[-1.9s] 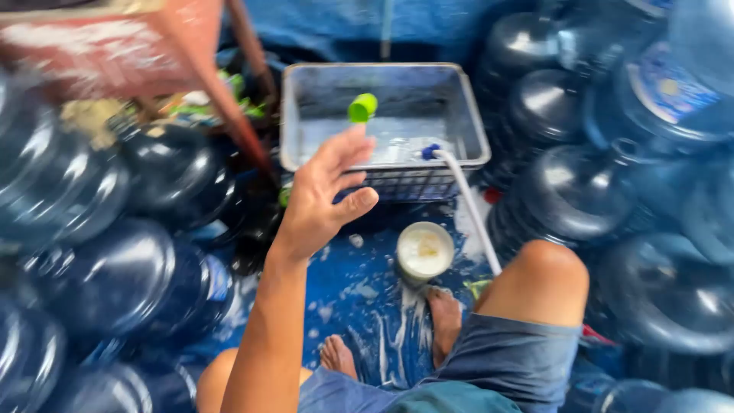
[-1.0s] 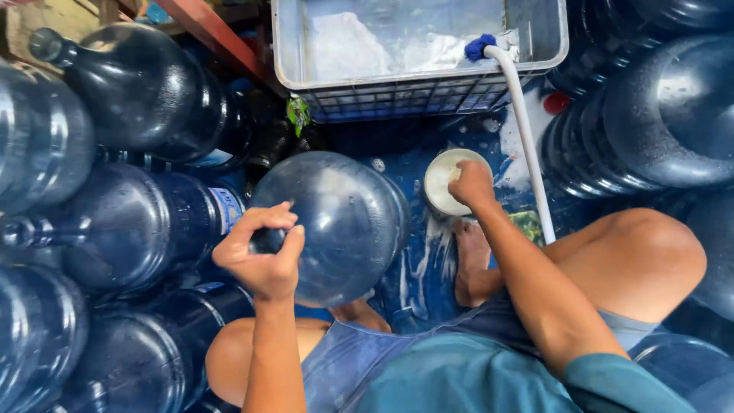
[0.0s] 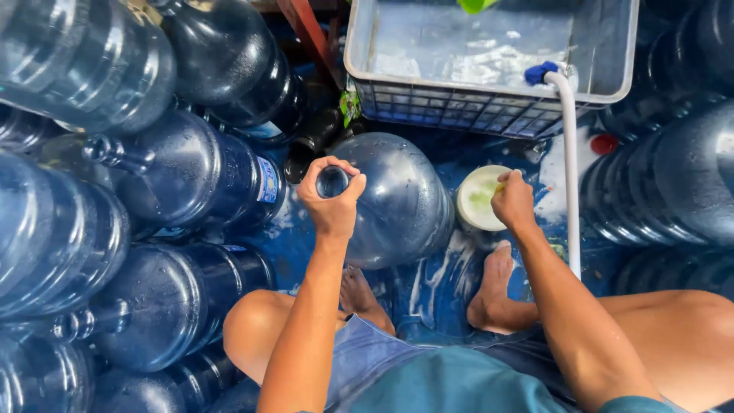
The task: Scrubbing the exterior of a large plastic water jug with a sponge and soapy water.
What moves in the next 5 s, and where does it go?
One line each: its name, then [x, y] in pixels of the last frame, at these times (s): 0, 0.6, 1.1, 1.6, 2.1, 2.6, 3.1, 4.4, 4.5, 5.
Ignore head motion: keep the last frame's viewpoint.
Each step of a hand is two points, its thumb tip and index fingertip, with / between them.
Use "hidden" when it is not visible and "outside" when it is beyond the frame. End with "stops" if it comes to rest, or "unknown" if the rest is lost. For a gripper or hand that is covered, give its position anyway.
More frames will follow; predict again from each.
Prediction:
large clear blue water jug: [388, 201] [384, 209] [369, 215] [359, 229] [365, 230] [367, 232] [367, 240] [363, 220] [360, 204] [364, 197]
yellow sponge: [499, 188] [402, 214] [387, 219] [372, 223] [357, 228] [379, 221] [374, 234] [385, 207] [392, 224] [384, 216]
left hand: [362, 173]/[345, 171] [353, 163]/[337, 164] [354, 169]/[343, 169] [345, 173]/[337, 167] [350, 165]/[342, 164] [352, 177]/[344, 172] [363, 173]/[355, 165] [334, 153]/[335, 149] [328, 150]/[328, 145] [312, 151]/[308, 147]
right hand: [503, 192]/[504, 180] [391, 234]/[394, 196] [397, 239]/[376, 204] [402, 240]/[369, 198] [401, 215]/[388, 186] [417, 215]/[408, 184] [404, 223]/[390, 192] [410, 218]/[406, 186] [401, 244]/[392, 218] [385, 231]/[369, 212]

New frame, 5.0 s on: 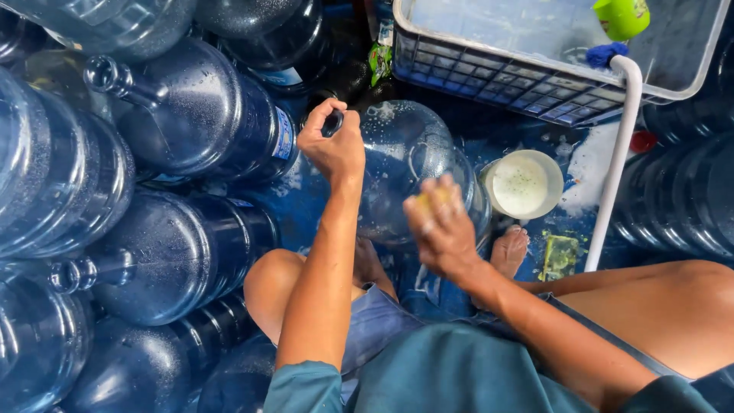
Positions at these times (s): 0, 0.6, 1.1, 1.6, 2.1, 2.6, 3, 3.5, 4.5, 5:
large clear blue water jug: [401, 174] [408, 207] [393, 215] [386, 213] [394, 196] [397, 190] [399, 170] [403, 181] [385, 202] [418, 195]
yellow sponge: [434, 202] hidden hidden [446, 167] [423, 172] [435, 175] [444, 178] hidden hidden hidden
left hand: [352, 116]/[349, 110] [424, 172]/[420, 164] [397, 140]/[395, 134] [384, 135]/[383, 127] [397, 140]/[394, 133] [390, 129]/[391, 128] [361, 115]/[359, 108] [391, 145]/[381, 128] [396, 136]/[383, 121] [405, 156]/[400, 148]
right hand: [423, 215]/[412, 193] [437, 187]/[433, 148] [411, 183]/[401, 142] [438, 178]/[437, 151] [408, 196]/[401, 157] [426, 164]/[422, 139] [428, 187]/[436, 153] [406, 187]/[409, 150] [410, 219]/[400, 182] [421, 135]/[420, 119]

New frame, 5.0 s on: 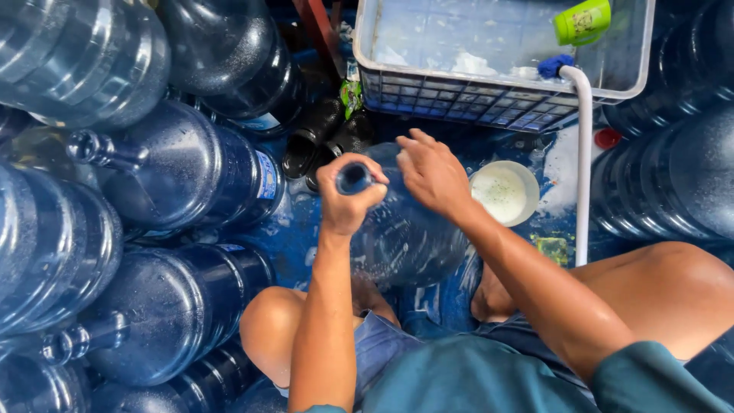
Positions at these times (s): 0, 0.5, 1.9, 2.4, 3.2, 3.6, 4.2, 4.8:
large clear blue water jug: [401, 220] [392, 204] [397, 212] [390, 230] [404, 223] [406, 230] [384, 212] [383, 207]
yellow sponge: hidden [429, 172] [434, 161] [415, 161] [428, 158] [429, 169] [430, 182] [396, 225]
left hand: [384, 185]/[378, 178] [352, 160]/[338, 152] [378, 198]/[360, 181] [382, 195]/[375, 187] [388, 197]/[379, 184] [393, 200]/[386, 182] [338, 156]/[316, 152] [308, 163]/[276, 168]
right hand: [399, 161]/[397, 146] [418, 174]/[422, 145] [422, 164]/[420, 141] [406, 165]/[399, 150] [405, 187]/[400, 159] [379, 170]/[370, 168] [431, 192]/[427, 169] [390, 237]/[404, 195]

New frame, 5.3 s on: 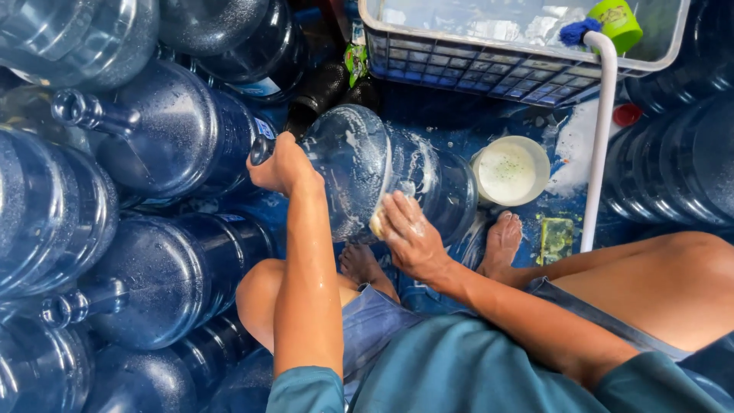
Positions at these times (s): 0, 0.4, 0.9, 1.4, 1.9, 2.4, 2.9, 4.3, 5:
large clear blue water jug: [378, 178] [377, 183] [377, 175] [376, 182] [380, 176] [375, 178] [374, 175] [380, 217] [385, 240]
yellow sponge: [381, 223] [394, 204] [415, 192] [419, 194] [422, 187] [406, 198] [403, 190] [422, 162] [409, 184]
left hand: [296, 138]/[260, 145] [303, 137]/[266, 144] [322, 132]/[293, 126] [315, 139]/[284, 134] [336, 162]/[312, 137] [316, 124]/[292, 122] [304, 126]/[266, 131] [334, 157]/[307, 148] [336, 154]/[317, 141]
right hand: [386, 232]/[379, 214] [390, 212]/[397, 185] [414, 202]/[417, 174] [417, 202]/[426, 173] [422, 196]/[425, 163] [412, 206]/[411, 183] [397, 212]/[408, 178] [415, 178]/[412, 159] [394, 208]/[387, 183]

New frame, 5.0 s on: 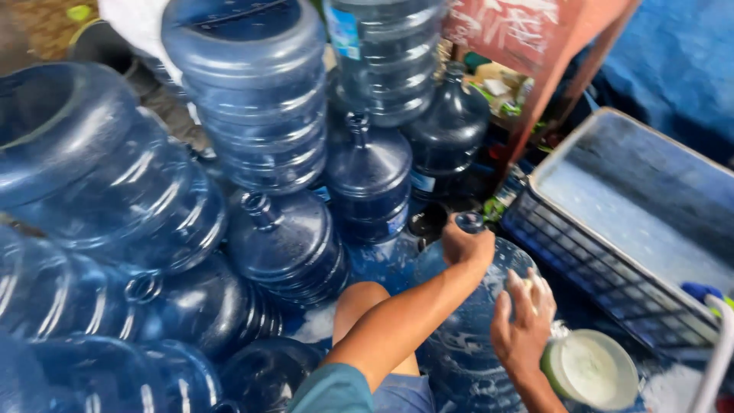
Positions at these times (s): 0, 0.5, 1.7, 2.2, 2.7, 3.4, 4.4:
large clear blue water jug: [476, 319] [472, 308] [481, 307] [479, 315] [479, 307] stops
yellow sponge: [528, 283] hidden hidden hidden [543, 278] hidden [548, 296]
left hand: [483, 233]/[474, 219] [498, 250]/[496, 238] [510, 259]/[505, 245] [507, 259]/[500, 243] [502, 252]/[497, 240] [517, 245]/[500, 240] [509, 236]/[495, 236]
right hand: [505, 294]/[510, 273] [527, 291]/[532, 267] [530, 293]/[536, 273] [527, 297]/[531, 272] [533, 292]/[530, 274] [538, 294]/[540, 270] [539, 300]/[556, 282]

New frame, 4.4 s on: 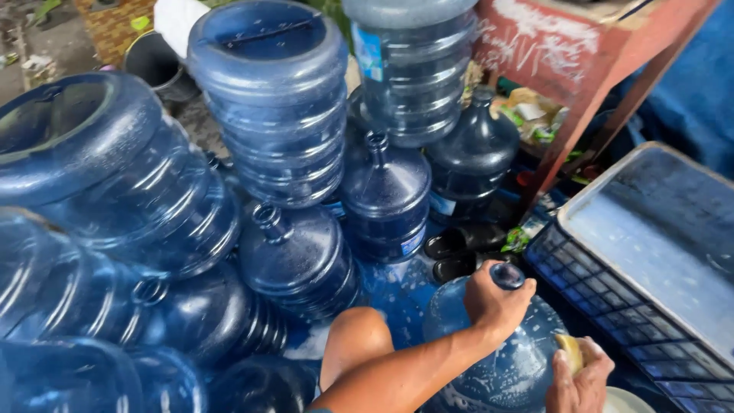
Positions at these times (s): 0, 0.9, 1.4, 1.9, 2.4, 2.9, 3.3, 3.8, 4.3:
large clear blue water jug: [495, 353] [490, 353] [499, 344] [503, 331] [505, 336] [508, 328] [506, 333] [525, 347] [498, 327]
yellow sponge: [570, 352] [569, 338] [569, 330] [559, 299] [564, 317] [520, 352] [563, 358] [558, 327] [551, 351]
left hand: [530, 280]/[515, 277] [542, 300]/[538, 289] [503, 260]/[492, 244] [497, 251]/[478, 234] [501, 255]/[483, 236] [484, 249]/[463, 237] [486, 252]/[468, 238] [504, 277]/[505, 258] [504, 259]/[496, 242]
right hand: [559, 356]/[581, 338] [526, 327]/[538, 299] [558, 345]/[566, 327] [560, 315]/[552, 296] [564, 322]/[554, 310] [500, 350]/[527, 337] [550, 362]/[555, 347] [547, 327]/[541, 323] [533, 356]/[553, 348]

